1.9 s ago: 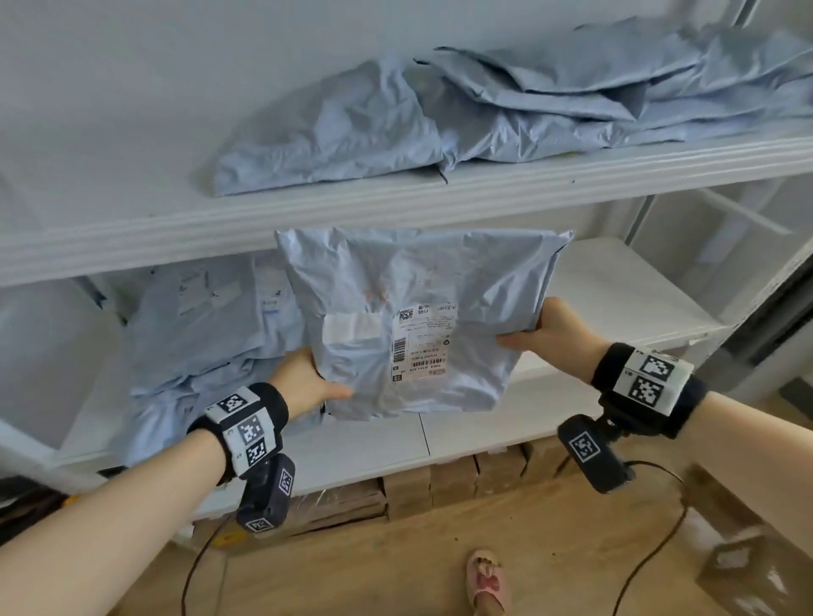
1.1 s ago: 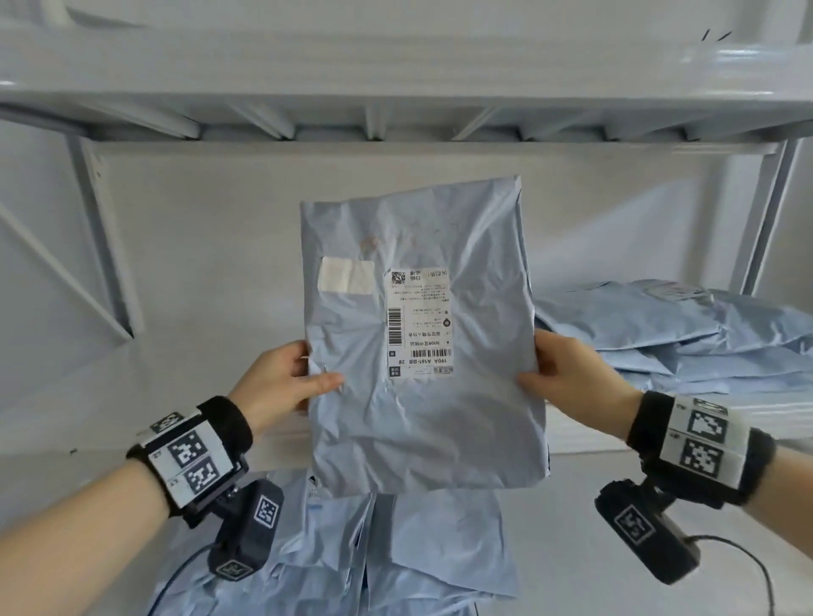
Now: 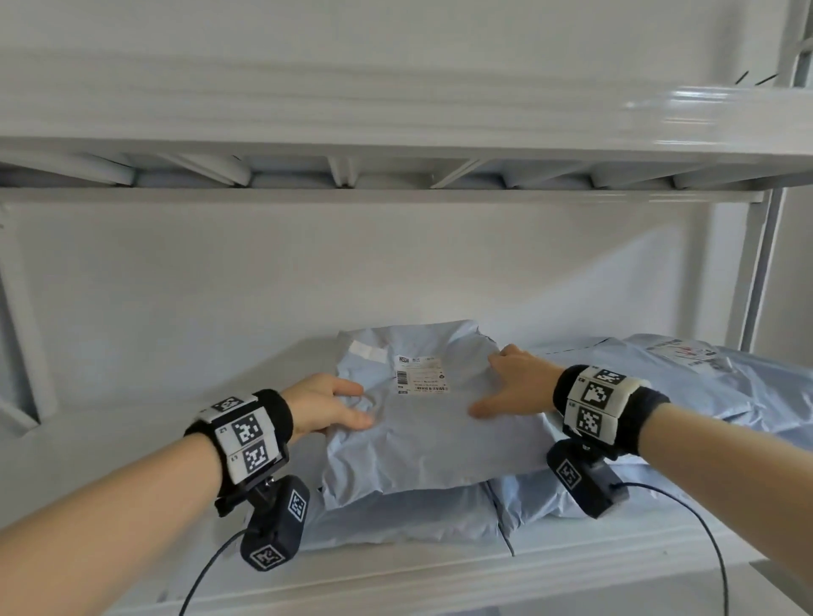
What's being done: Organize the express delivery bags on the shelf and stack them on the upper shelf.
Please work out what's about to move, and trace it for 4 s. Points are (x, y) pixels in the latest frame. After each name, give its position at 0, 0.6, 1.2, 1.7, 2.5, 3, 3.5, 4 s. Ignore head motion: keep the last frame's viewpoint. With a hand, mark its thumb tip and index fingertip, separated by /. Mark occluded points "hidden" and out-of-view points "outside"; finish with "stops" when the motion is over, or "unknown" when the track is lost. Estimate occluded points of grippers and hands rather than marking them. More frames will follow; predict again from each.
grey mailer bag with white label and blank sticker: (426, 409) (442, 426) (457, 428) stops
left hand: (374, 424)/(363, 390) (393, 452)/(389, 408) (423, 441)/(440, 414) outside outside outside outside outside
right hand: (466, 412)/(491, 378) (489, 421)/(522, 412) (501, 386)/(503, 351) outside outside outside outside outside

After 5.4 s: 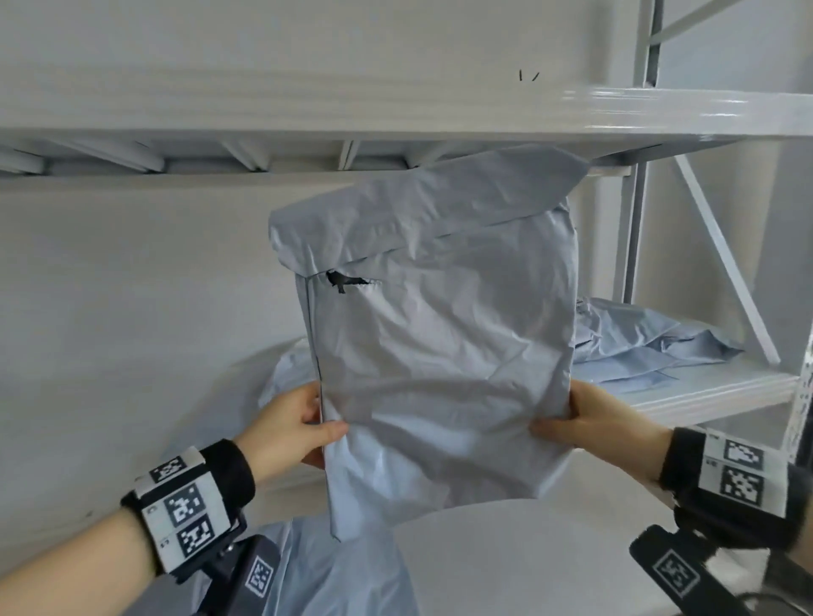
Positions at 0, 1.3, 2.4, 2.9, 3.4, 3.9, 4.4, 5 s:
grey mailer bag with folded flap and tear: (438, 343) (456, 332) (466, 334) stops
plain grey mailer bag: (349, 574) (349, 574) (349, 574) (349, 574) (349, 574) (353, 602) (432, 611) (451, 611)
left hand: (348, 424)/(351, 396) (421, 348)/(388, 324) (415, 572)/(434, 565) outside outside outside (392, 598)/(374, 602) (423, 605)/(399, 595)
right hand: (536, 431)/(521, 401) (502, 333)/(518, 329) (421, 462)/(400, 423) outside/(376, 613) (403, 610)/(419, 580) (422, 605)/(420, 603) outside outside

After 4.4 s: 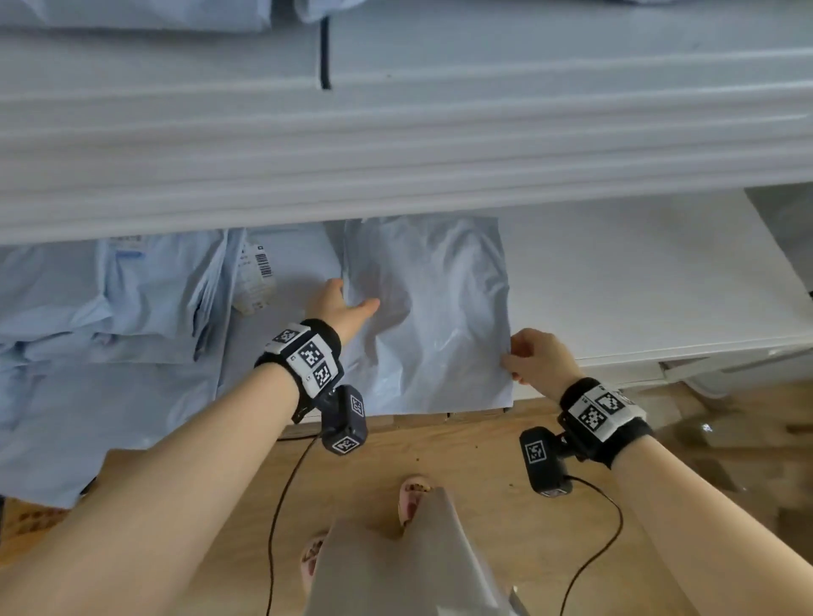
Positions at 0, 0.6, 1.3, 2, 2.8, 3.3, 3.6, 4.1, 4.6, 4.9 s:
plain grey mailer bag: (428, 314) (452, 316) (434, 332) (325, 306) hidden outside outside outside hidden hidden
left hand: (380, 304)/(359, 299) (419, 313)/(392, 295) (374, 359)/(364, 348) outside/(32, 352) unknown
right hand: (511, 362)/(509, 359) (523, 367)/(523, 364) (506, 407)/(515, 378) (508, 511)/(488, 493) unknown

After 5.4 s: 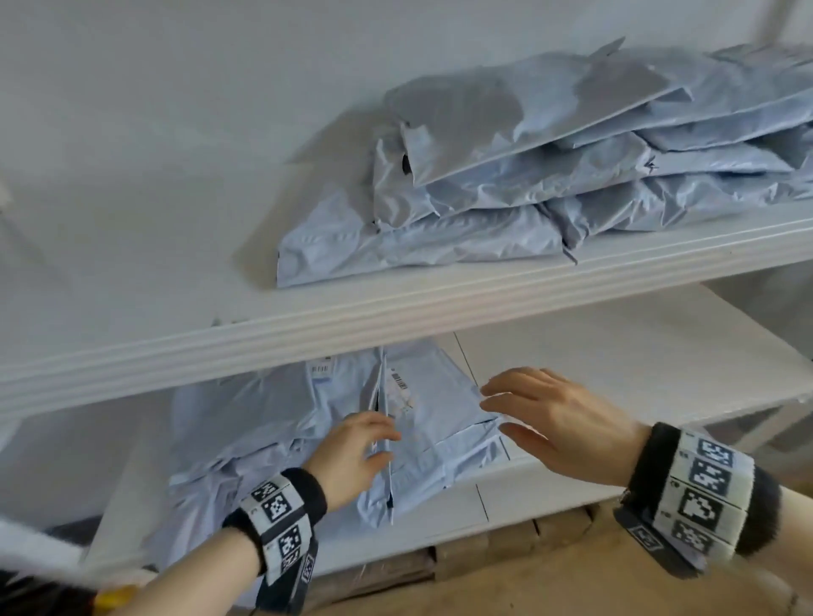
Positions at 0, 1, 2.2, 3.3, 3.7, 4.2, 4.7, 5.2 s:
grey mailer bag with red-printed label: hidden (258, 415) (276, 476) (138, 375) (52, 256) (89, 263) (107, 274) (45, 279)
left hand: (389, 449)/(400, 434) (189, 450)/(180, 448) (168, 584)/(176, 552) outside outside outside outside outside
right hand: (504, 432)/(483, 412) (302, 396)/(313, 385) (313, 534)/(320, 515) (146, 434)/(121, 339) (10, 251)/(25, 188) (14, 283)/(87, 237) (68, 281)/(132, 242) outside

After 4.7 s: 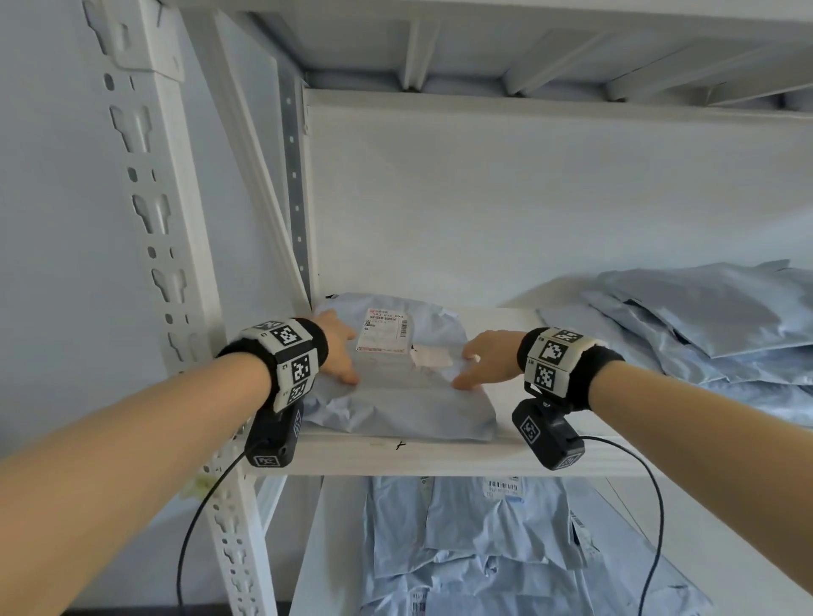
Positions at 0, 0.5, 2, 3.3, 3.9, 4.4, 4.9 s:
grey mailer bag with red-printed label: (396, 368) (433, 390) stops
grey mailer bag with blue-marked label: (502, 521) (502, 521) (528, 530) (547, 603) (609, 527) (607, 413) (538, 334)
left hand: (361, 377)/(350, 330) (457, 414)/(473, 390) (467, 540)/(471, 530) outside (451, 556)/(465, 510) (457, 380)/(480, 345) (458, 353)/(447, 299)
right hand: (452, 377)/(468, 355) (503, 317)/(492, 284) (589, 520)/(587, 505) outside (745, 565)/(746, 558) (719, 364)/(703, 347) (592, 333)/(594, 301)

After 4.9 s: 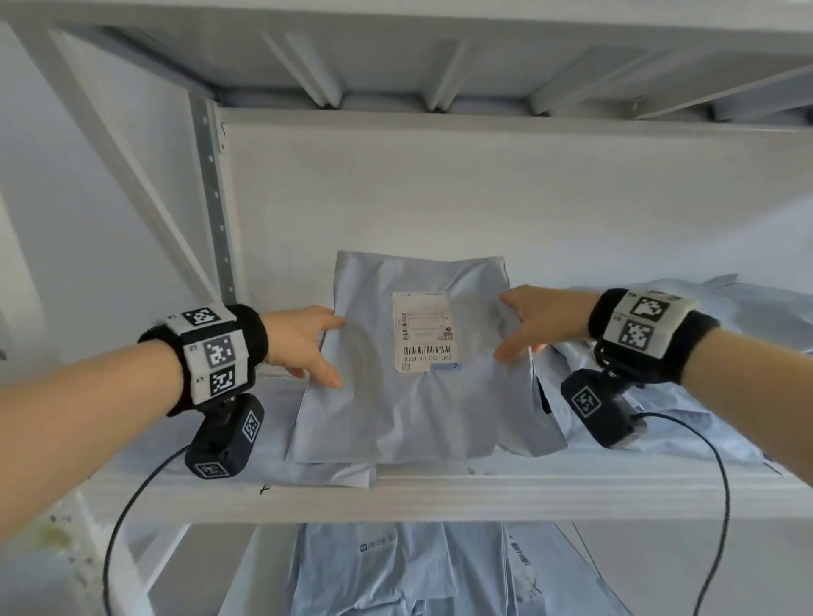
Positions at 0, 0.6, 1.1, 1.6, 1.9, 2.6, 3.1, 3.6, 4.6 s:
grey mailer bag with blue-marked label: (423, 362) (412, 384) (395, 399) stops
grey mailer bag with yellow-marked label: (371, 565) (371, 565) (371, 565) (371, 565) (371, 565) (375, 555) (400, 570) outside outside
left hand: (344, 383)/(349, 323) (340, 405)/(349, 354) (372, 375)/(392, 344) outside outside outside/(313, 594) (326, 601)/(305, 598) outside/(366, 614) outside
right hand: (492, 359)/(501, 324) (476, 399)/(491, 366) (467, 351)/(473, 319) (425, 489)/(412, 446) outside (447, 559)/(451, 540) (472, 604)/(467, 596) outside outside

